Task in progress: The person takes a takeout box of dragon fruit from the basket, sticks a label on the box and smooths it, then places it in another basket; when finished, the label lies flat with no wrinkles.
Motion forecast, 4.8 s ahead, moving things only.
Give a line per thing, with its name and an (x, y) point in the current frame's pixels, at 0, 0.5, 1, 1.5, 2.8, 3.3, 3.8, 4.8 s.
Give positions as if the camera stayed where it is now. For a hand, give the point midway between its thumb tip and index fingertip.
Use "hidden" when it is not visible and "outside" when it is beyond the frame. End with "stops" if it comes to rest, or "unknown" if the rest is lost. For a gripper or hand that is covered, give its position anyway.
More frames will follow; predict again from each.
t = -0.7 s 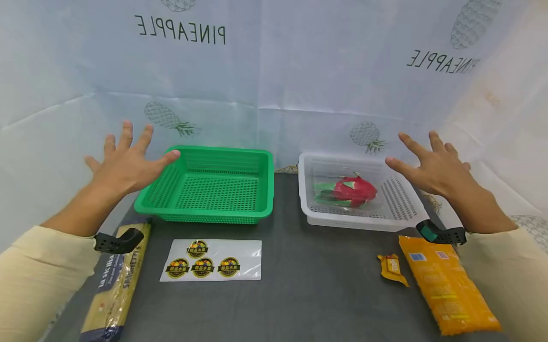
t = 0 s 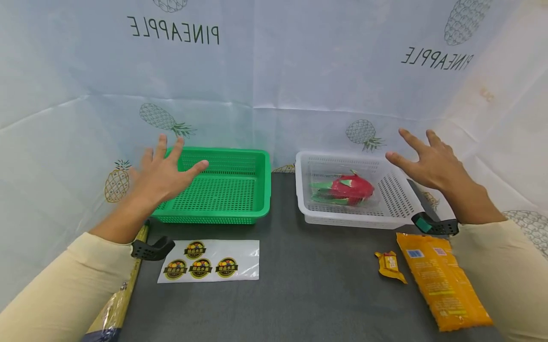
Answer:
left hand: (189, 148) (212, 152) (241, 160) unknown
right hand: (401, 141) (403, 146) (400, 149) (397, 152) (383, 161) (379, 166) (374, 172) (363, 181)

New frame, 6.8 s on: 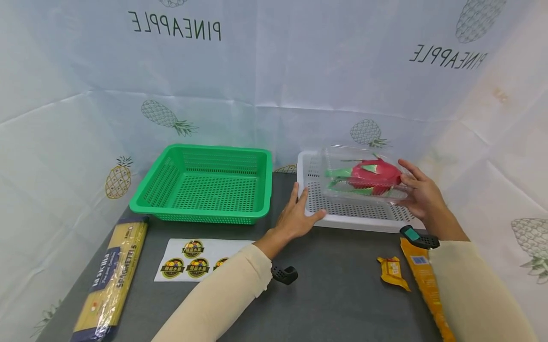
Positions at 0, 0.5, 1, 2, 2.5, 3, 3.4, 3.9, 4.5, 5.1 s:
clear takeout box with dragon fruit: (365, 176) (369, 176) (369, 176) (356, 195) (347, 218) (340, 241) (330, 256) (322, 268) (318, 273) (317, 273)
left hand: (316, 199) (317, 194) (321, 175) (311, 181) (300, 207) (292, 232) (286, 249) (280, 263) (276, 268) (274, 270)
right hand: (405, 164) (411, 164) (416, 165) (410, 187) (405, 213) (392, 239) (380, 256) (370, 267) (362, 272) (361, 271)

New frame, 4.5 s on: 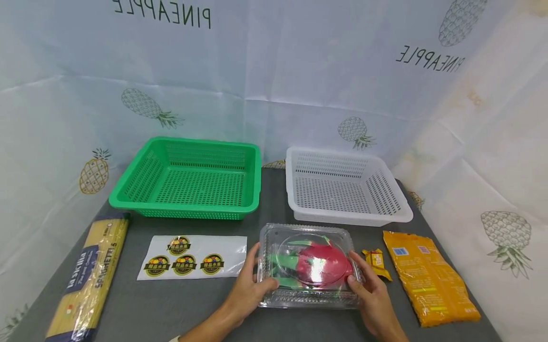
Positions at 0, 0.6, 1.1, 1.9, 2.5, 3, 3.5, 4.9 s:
right hand: (349, 265) (348, 264) (359, 255) (358, 234) (339, 228) (330, 230) (328, 231) (327, 236)

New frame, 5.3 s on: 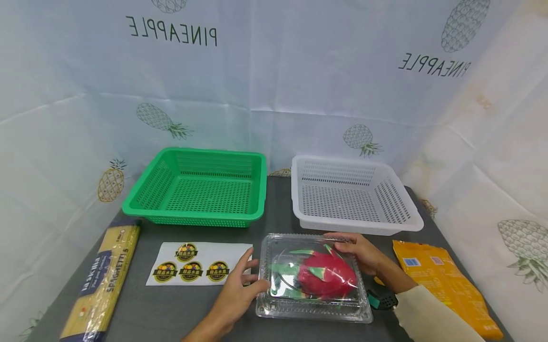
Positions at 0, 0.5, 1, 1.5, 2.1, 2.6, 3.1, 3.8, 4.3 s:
left hand: (259, 266) (241, 253) (216, 244) (196, 240) (180, 240) (177, 244) (179, 247) (184, 252) (186, 253)

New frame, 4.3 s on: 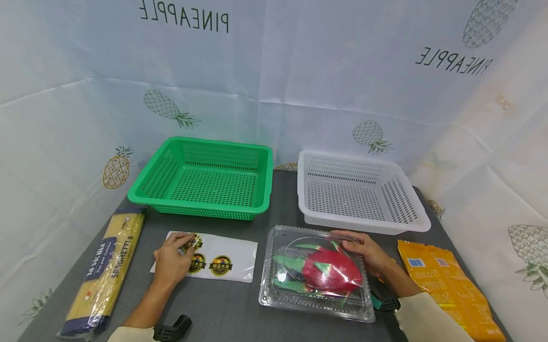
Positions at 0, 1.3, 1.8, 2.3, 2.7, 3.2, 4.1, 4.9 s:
round black and gold label: (192, 242) (176, 235) (178, 232) (191, 233) (203, 233) (227, 238) (277, 246) (312, 249)
left hand: (189, 244) (178, 240) (180, 235) (188, 233) (199, 233) (226, 240) (274, 248) (308, 253)

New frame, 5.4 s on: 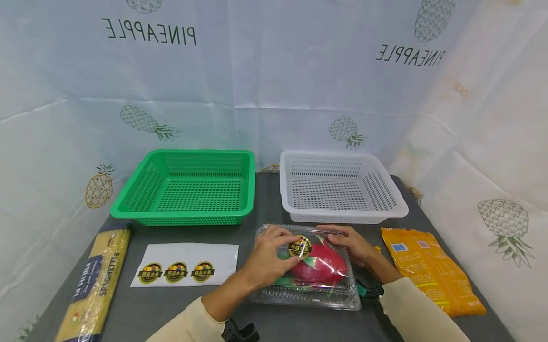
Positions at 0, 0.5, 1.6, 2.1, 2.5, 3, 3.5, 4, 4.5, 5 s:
left hand: (300, 251) (308, 254) (304, 255) (304, 256) (305, 254) (303, 250) (290, 247) (289, 254) (298, 256) (302, 252)

